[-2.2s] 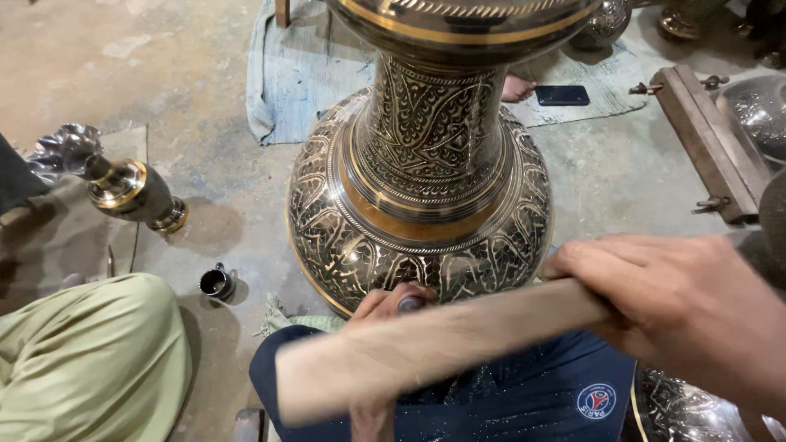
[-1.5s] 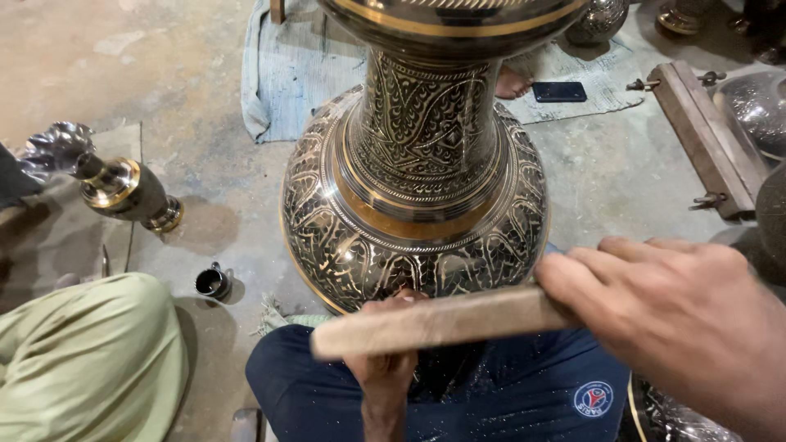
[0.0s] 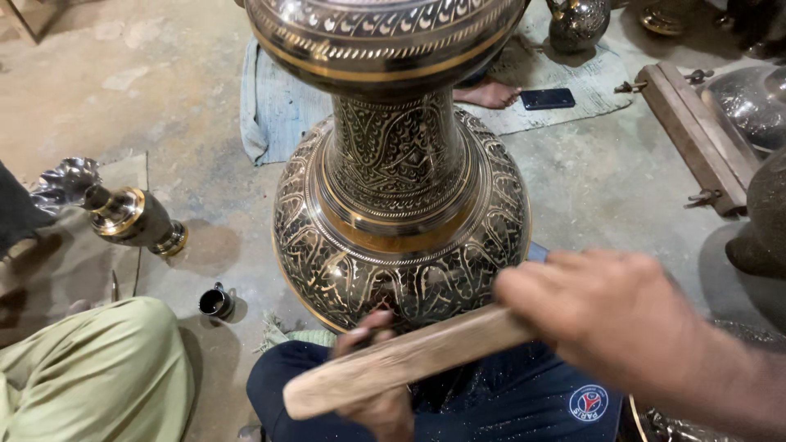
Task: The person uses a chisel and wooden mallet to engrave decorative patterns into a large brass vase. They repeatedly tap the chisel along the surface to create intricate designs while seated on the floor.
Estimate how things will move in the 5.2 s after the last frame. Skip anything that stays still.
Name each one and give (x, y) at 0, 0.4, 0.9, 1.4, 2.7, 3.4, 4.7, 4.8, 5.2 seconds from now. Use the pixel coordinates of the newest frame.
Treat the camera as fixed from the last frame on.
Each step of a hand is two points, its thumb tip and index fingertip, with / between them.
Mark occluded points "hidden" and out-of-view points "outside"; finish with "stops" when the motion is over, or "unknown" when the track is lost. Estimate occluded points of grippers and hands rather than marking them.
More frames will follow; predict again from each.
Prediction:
wooden mallet stick: (418, 357) (625, 309) (585, 274) (442, 303) (451, 285) (453, 254) (453, 245) (467, 248) (463, 250)
small metal chisel: (378, 329) (368, 279) (395, 286) (395, 298) (388, 305) (416, 319) (418, 304) stops
left hand: (396, 353)/(353, 334) (403, 285)/(371, 262) (424, 278)/(379, 274) (425, 291)/(389, 280) (388, 296)/(385, 276) (434, 286)/(402, 270) (438, 282)/(430, 267) (437, 281)/(429, 266) (441, 283)/(433, 275)
right hand: (527, 318)/(527, 300) (573, 335)/(585, 326) (615, 330)/(611, 280) (592, 293)/(515, 240) (541, 280)/(478, 221) (568, 253)/(502, 217) (585, 228)/(536, 207) (588, 225)/(536, 205) (588, 238)/(550, 214)

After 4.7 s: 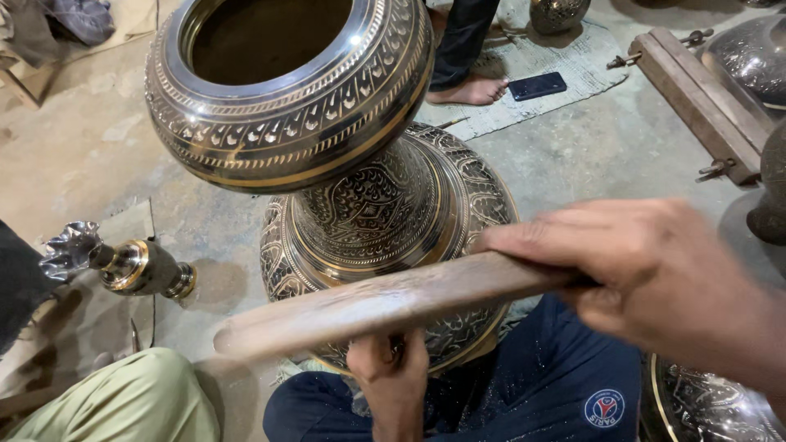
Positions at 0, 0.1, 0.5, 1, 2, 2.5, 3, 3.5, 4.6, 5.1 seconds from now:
wooden mallet stick: (399, 301) (419, 297) (422, 293) (411, 286) (467, 296) (447, 329) (452, 321) (428, 356) (485, 402) (459, 366)
small metal chisel: (395, 345) (399, 339) (401, 337) (403, 334) (405, 341) hidden hidden hidden (424, 341) (426, 340)
left hand: (414, 318)/(402, 306) (414, 317)/(402, 303) (420, 316)/(409, 311) (419, 320)/(415, 307) (417, 323)/(417, 320) (411, 336)/(418, 331) (422, 329)/(421, 307) (435, 347)/(422, 319) (432, 332)/(424, 316) (448, 338)/(433, 320)
right hand: (534, 263)/(478, 248) (540, 255)/(483, 241) (551, 262)/(504, 244) (544, 303)/(511, 250) (573, 335)/(576, 294) (581, 315)/(575, 285) (569, 312)/(563, 289) (556, 298)/(556, 288) (557, 323)/(564, 307) (556, 309)/(571, 297)

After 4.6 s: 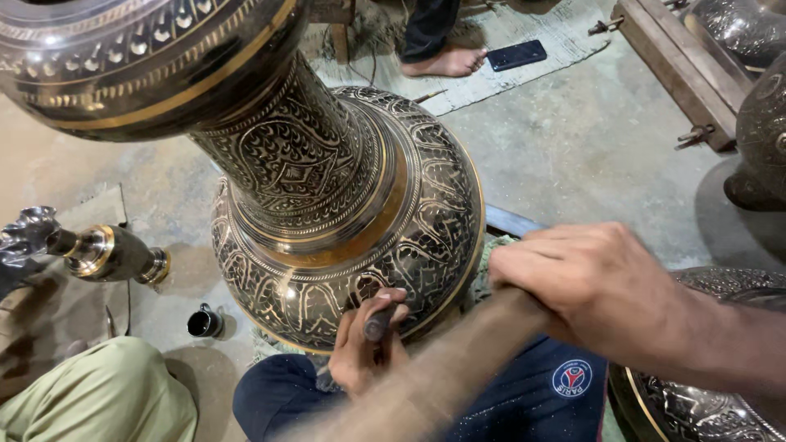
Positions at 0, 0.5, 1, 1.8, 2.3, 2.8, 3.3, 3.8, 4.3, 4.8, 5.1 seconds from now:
wooden mallet stick: (430, 381) (408, 345) (445, 375) (428, 376) (483, 217) (608, 253) (592, 224) (560, 221) (535, 206) (546, 157) (498, 186)
small metal chisel: (379, 322) (385, 320) (385, 335) (395, 338) (254, 309) (446, 210) (452, 212) (458, 214) (441, 219) (421, 215) (407, 228)
left hand: (390, 313)/(379, 295) (410, 319)/(391, 300) (396, 320)/(379, 306) (446, 342)/(397, 318) (305, 313)/(282, 298) (422, 236)/(438, 191) (428, 234)/(449, 186) (428, 233)/(453, 198) (423, 246)/(433, 198) (414, 249)/(406, 204) (404, 253)/(391, 217)
right hand: (508, 299)/(513, 282) (510, 286)/(524, 273) (512, 284)/(520, 272) (514, 291)/(526, 281) (537, 258)/(540, 232) (561, 294)/(571, 288) (579, 269)/(585, 251) (583, 256)/(576, 235) (590, 219)/(580, 199) (585, 194)/(573, 168) (579, 184)/(565, 162)

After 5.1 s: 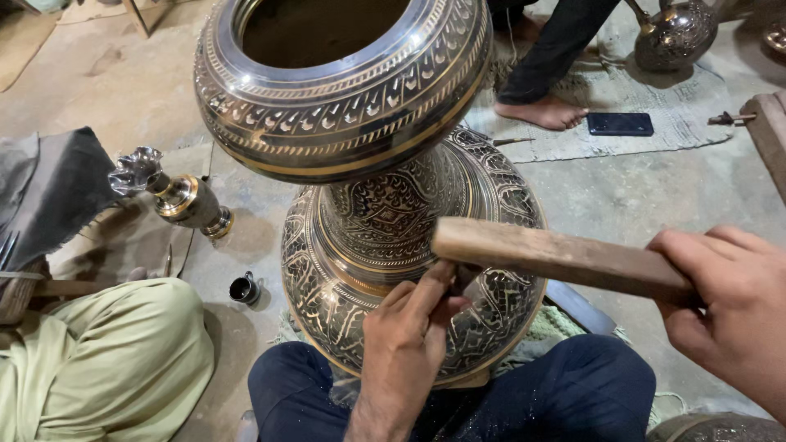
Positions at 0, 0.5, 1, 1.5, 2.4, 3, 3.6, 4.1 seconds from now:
wooden mallet stick: (565, 258) (563, 256) (514, 273) (498, 280) (489, 294) (479, 309) (486, 311) (470, 334)
small metal chisel: (462, 276) (447, 283) (427, 314) (423, 320) (417, 347) (417, 352) (416, 354) (418, 365)
left hand: (451, 299)/(449, 261) (447, 298)/(446, 282) (445, 301)/(438, 277) (449, 309)/(432, 288) (437, 318)/(432, 303) (432, 330)/(429, 312) (431, 331)/(429, 328) (436, 336)/(431, 331)
right hand: (655, 285)/(647, 258) (639, 291)/(629, 256) (616, 289)/(612, 259) (602, 286)/(603, 263) (592, 300)/(581, 268) (578, 328)/(577, 294) (582, 338)/(591, 303) (571, 343)/(578, 311)

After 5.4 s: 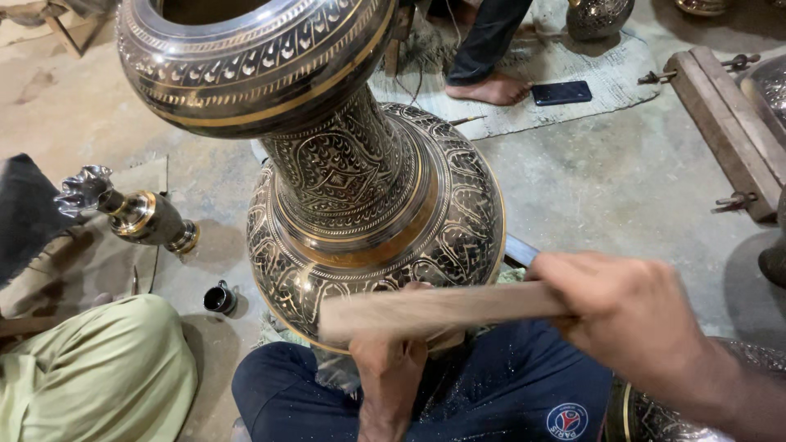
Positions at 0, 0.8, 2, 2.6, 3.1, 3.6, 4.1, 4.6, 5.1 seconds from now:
wooden mallet stick: (448, 308) (478, 334) (564, 343) (649, 337) (611, 336) (627, 325) (635, 342) (580, 315) (570, 319)
small metal chisel: hidden hidden (469, 318) (308, 259) (392, 260) (427, 286) (432, 297) (422, 292) (405, 285)
left hand: (420, 320)/(419, 303) (429, 328)/(424, 298) (444, 341)/(457, 303) (344, 277)/(338, 253) (384, 285)/(391, 243) (398, 298)/(435, 268) (379, 286)/(437, 275) (387, 291)/(428, 274) (376, 295)/(409, 261)
right hand: (540, 297)/(542, 279) (541, 311)/(544, 292) (548, 329)/(552, 317) (572, 333)/(588, 335) (559, 360)/(575, 355) (577, 376)/(585, 352) (577, 366)/(593, 334) (581, 360)/(601, 317) (574, 334)/(569, 315)

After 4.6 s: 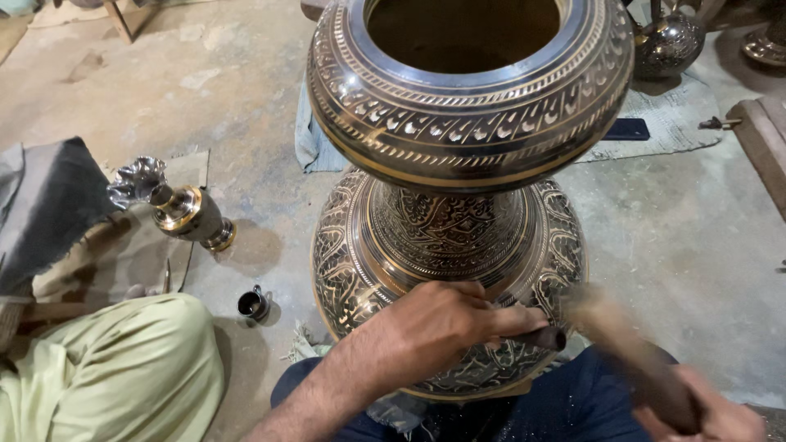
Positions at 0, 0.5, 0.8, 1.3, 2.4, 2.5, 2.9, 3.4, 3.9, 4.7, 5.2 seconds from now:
wooden mallet stick: (635, 359) (642, 366) (691, 351) (591, 305) (530, 284) (541, 261) (546, 269) (510, 293) (509, 293) (502, 319) (503, 328)
small metal chisel: (538, 336) (531, 331) (524, 322) (501, 314) (475, 319) (475, 310) (469, 318) (445, 339) (438, 345) (431, 364) (419, 392)
left hand: (495, 330)/(545, 318) (493, 336)/(540, 306) (469, 332)/(520, 295) (486, 333)/(498, 296) (472, 336)/(470, 298) (470, 336)/(471, 301) (465, 338)/(468, 314) (467, 339)/(464, 320) (463, 343)/(453, 313) (455, 351)/(453, 334) (442, 362)/(448, 347)
right hand: (635, 405)/(659, 363) (645, 383)/(641, 362) (643, 367)/(646, 345) (662, 350)/(651, 320) (628, 304)/(626, 280) (618, 304)/(616, 278) (627, 314)/(619, 276) (620, 311)/(613, 274) (610, 322)/(606, 282) (612, 332)/(606, 294) (609, 343)/(597, 302)

